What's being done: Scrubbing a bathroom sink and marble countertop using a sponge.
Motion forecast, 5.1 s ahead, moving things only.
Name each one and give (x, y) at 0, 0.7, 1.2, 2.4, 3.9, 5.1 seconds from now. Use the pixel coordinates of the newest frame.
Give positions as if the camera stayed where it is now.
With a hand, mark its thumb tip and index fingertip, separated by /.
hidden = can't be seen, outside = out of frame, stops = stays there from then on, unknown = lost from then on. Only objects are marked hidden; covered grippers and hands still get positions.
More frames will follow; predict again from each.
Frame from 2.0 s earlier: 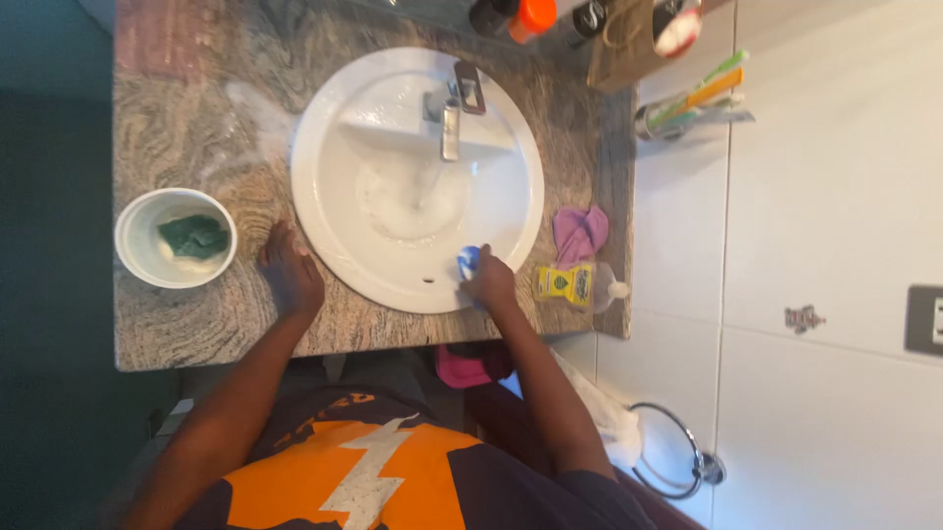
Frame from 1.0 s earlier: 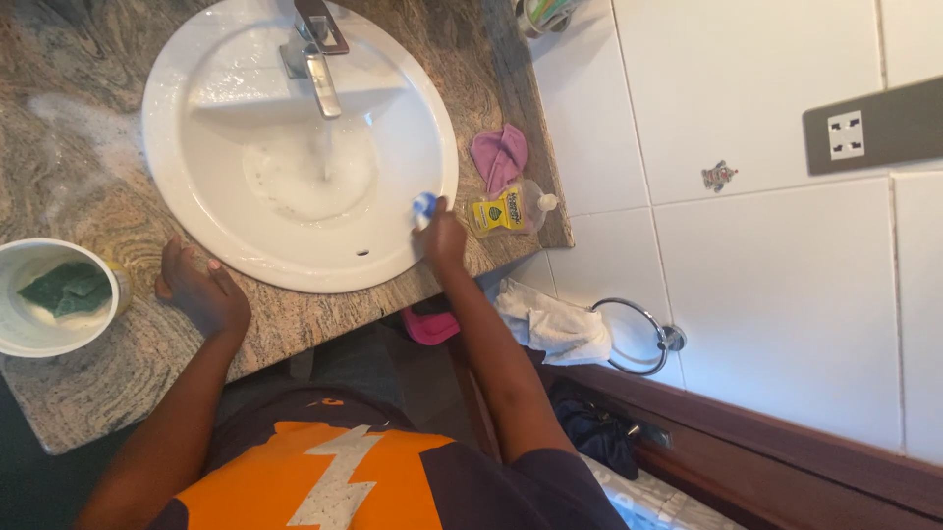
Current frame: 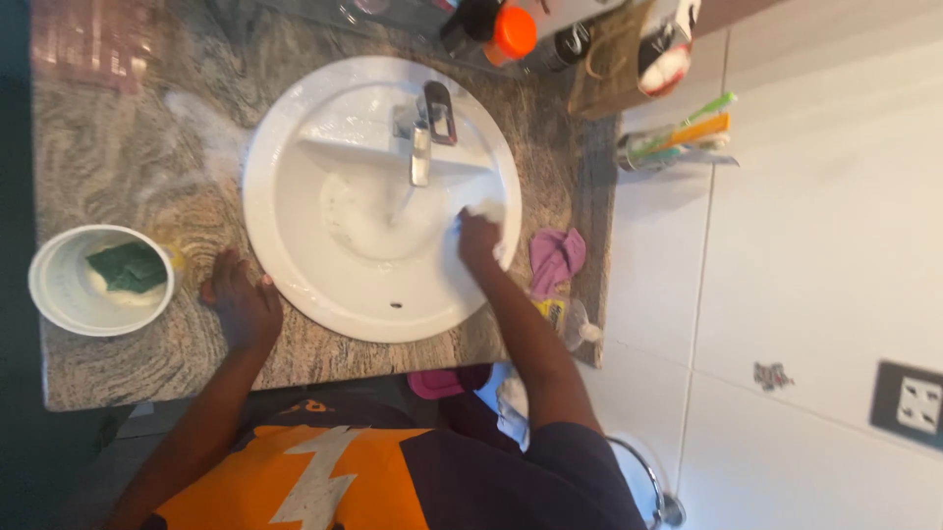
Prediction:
blue and white scrub brush: (466, 221) (384, 273) (420, 251) (432, 215) (424, 265) (375, 296)
chrome faucet lever: (439, 112) (439, 112) (427, 118) (431, 132) stops
left hand: (266, 277)/(246, 260) (394, 207)/(397, 161) (410, 183)/(435, 147) (351, 202)/(350, 211) (329, 264)/(333, 238) (316, 277)/(304, 248)
right hand: (467, 227)/(466, 218) (383, 281)/(393, 260) (406, 266)/(432, 244) (421, 227)/(446, 208) (428, 275)/(431, 245) (363, 303)/(369, 266)

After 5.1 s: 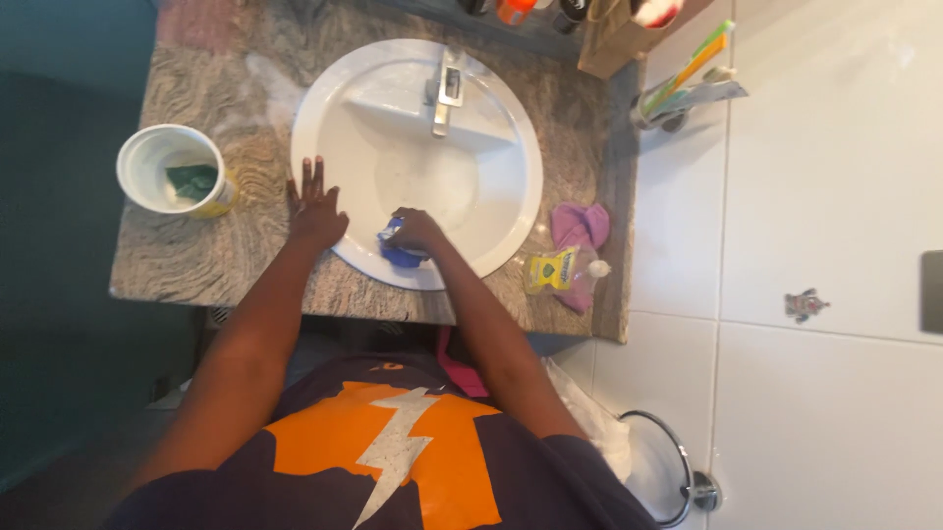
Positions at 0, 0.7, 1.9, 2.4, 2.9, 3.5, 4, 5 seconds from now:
blue and white scrub brush: (398, 241) (428, 248) (387, 238) (384, 244) (417, 251) (440, 262) (456, 260) (482, 258)
left hand: (343, 212)/(335, 187) (344, 257)/(343, 201) (344, 252)/(343, 201) (348, 253)/(340, 208) (342, 257)/(343, 210) stops
right hand: (386, 246)/(393, 214) (416, 254)/(422, 224) (376, 251)/(393, 209) (372, 257)/(388, 218) (409, 266)/(430, 228) (432, 276)/(456, 240) (443, 277)/(468, 237) (474, 267)/(506, 236)

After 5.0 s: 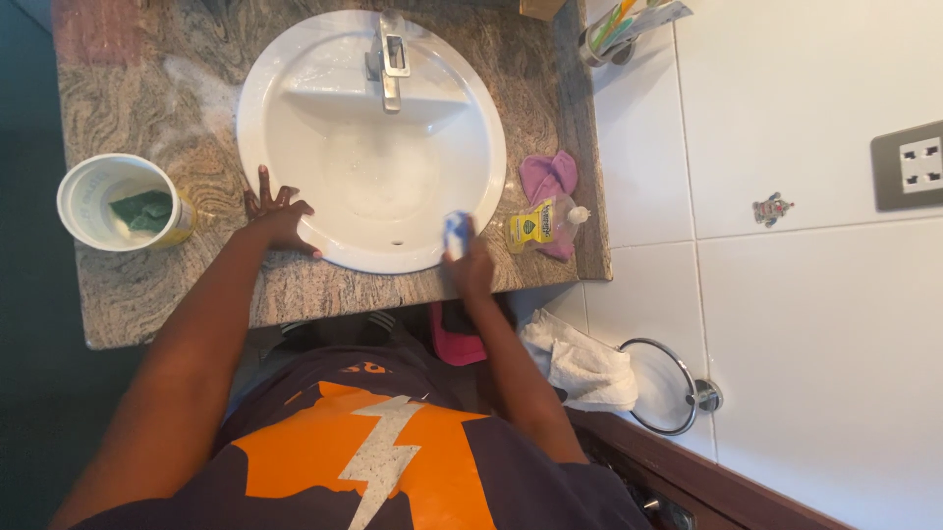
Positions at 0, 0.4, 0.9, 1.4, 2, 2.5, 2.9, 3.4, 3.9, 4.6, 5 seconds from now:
blue and white scrub brush: (457, 236) (446, 236) (420, 246) (428, 248) (435, 241) (373, 246) (417, 234) (439, 239) (268, 221) (255, 239) (232, 212)
left hand: (320, 259)/(312, 212) (320, 260)/(310, 212) (320, 260)/(311, 212) (320, 260)/(312, 211) (319, 259)/(310, 210) (319, 257)/(310, 203) (321, 259)/(306, 186) (320, 223)/(311, 190) (219, 219)/(226, 197) (215, 261)/(203, 240) (172, 256)/(157, 251)
right hand: (450, 246)/(477, 210) (439, 247)/(465, 212) (418, 257)/(439, 219) (423, 261)/(442, 220) (426, 247)/(449, 216) (366, 257)/(377, 217) (405, 243)/(429, 208) (434, 256)/(453, 216) (279, 245)/(251, 201) (277, 253)/(233, 229) (251, 225)/(206, 190)

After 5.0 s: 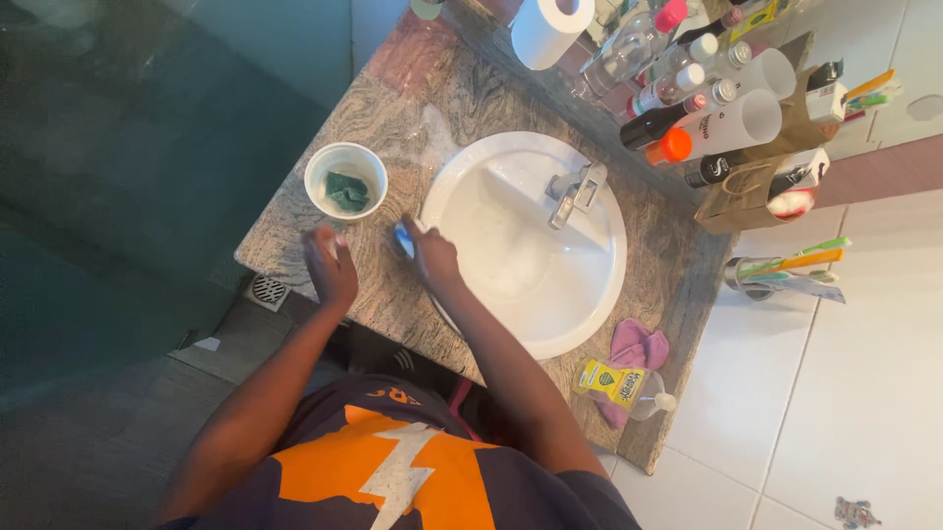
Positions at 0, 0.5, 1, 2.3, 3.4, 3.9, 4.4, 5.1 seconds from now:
blue and white scrub brush: (408, 237) (398, 268) (418, 172) (401, 137) (451, 99) (453, 99) (452, 98) (477, 93)
white plastic tub with yellow label and green sponge: (346, 181) (334, 177) (293, 207) (286, 188) stops
pink translucent plastic tray: (413, 53) (413, 53) (413, 53) (413, 53) outside outside outside outside
left hand: (350, 243)/(341, 233) (306, 192)/(296, 184) (263, 207)/(263, 193) (324, 111)/(313, 98) outside outside outside (252, 150)/(250, 129)
right hand: (414, 254)/(404, 212) (398, 292)/(402, 249) (417, 191)/(419, 163) (387, 155)/(399, 127) (433, 115)/(450, 92) (435, 116)/(451, 94) (436, 116)/(450, 94) (453, 101)/(473, 86)

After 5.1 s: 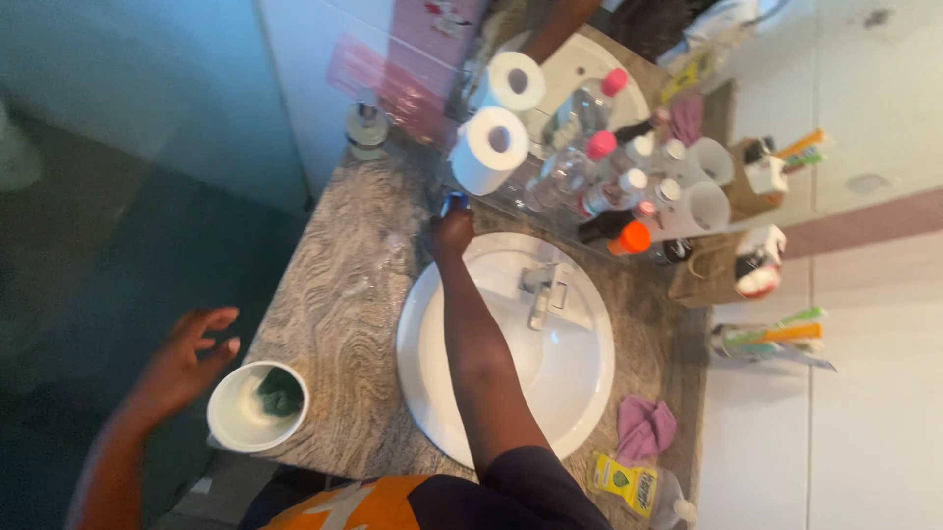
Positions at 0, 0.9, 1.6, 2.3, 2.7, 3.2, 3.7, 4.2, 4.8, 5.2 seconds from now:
blue and white scrub brush: (454, 206) (331, 296) (392, 204) (431, 210) (451, 206) (447, 205) (448, 201) (447, 198) (434, 201) (400, 196)
white plastic tub with yellow label and green sponge: (258, 406) (265, 401) (209, 405) (197, 434) (204, 413) (350, 114) (398, 61) (399, 60) (405, 84) (405, 84)
left hand: (237, 338)/(234, 310) (233, 386)/(242, 362) (167, 401)/(166, 384) (149, 451)/(139, 435) (159, 421)/(147, 406) (297, 103)/(306, 82) (353, 30)/(338, 8) (360, 35)/(326, 6) (256, 383)/(249, 379) (256, 391)/(254, 404)
right hand: (432, 217)/(449, 201) (334, 291)/(351, 297) (376, 210)/(377, 212) (419, 229)/(431, 210) (439, 223)/(447, 201) (434, 221)/(445, 200) (437, 218)/(445, 198) (435, 215)/(445, 192) (427, 219)/(439, 198) (391, 224)/(393, 194)

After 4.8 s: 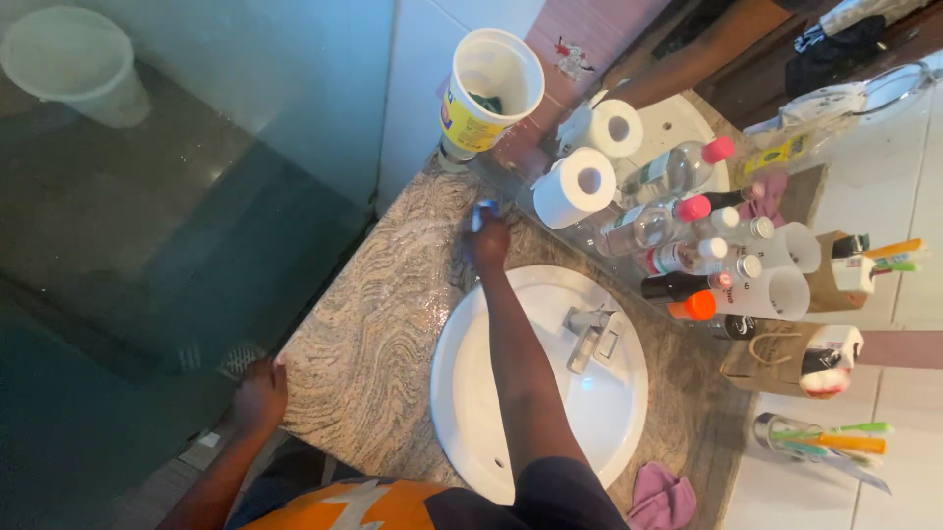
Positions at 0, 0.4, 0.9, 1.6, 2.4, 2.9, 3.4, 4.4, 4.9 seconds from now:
blue and white scrub brush: (483, 216) (453, 206) (401, 231) (418, 272) (521, 250) (366, 293) (346, 320) (395, 438) (383, 412)
left hand: (283, 358)/(276, 353) (281, 366)/(275, 378) (278, 371)/(265, 377) (269, 361)/(261, 372) (268, 362)/(262, 384) (271, 359)/(263, 380) (275, 352)/(273, 373) (259, 362)/(259, 361) (268, 375)/(264, 349)
right hand: (473, 233)/(488, 215) (440, 231)/(447, 203) (397, 239)/(400, 222) (440, 264)/(431, 258) (513, 237)/(528, 227) (362, 316)/(385, 264) (340, 339)/(362, 311) (381, 436)/(404, 434) (362, 425)/(393, 410)

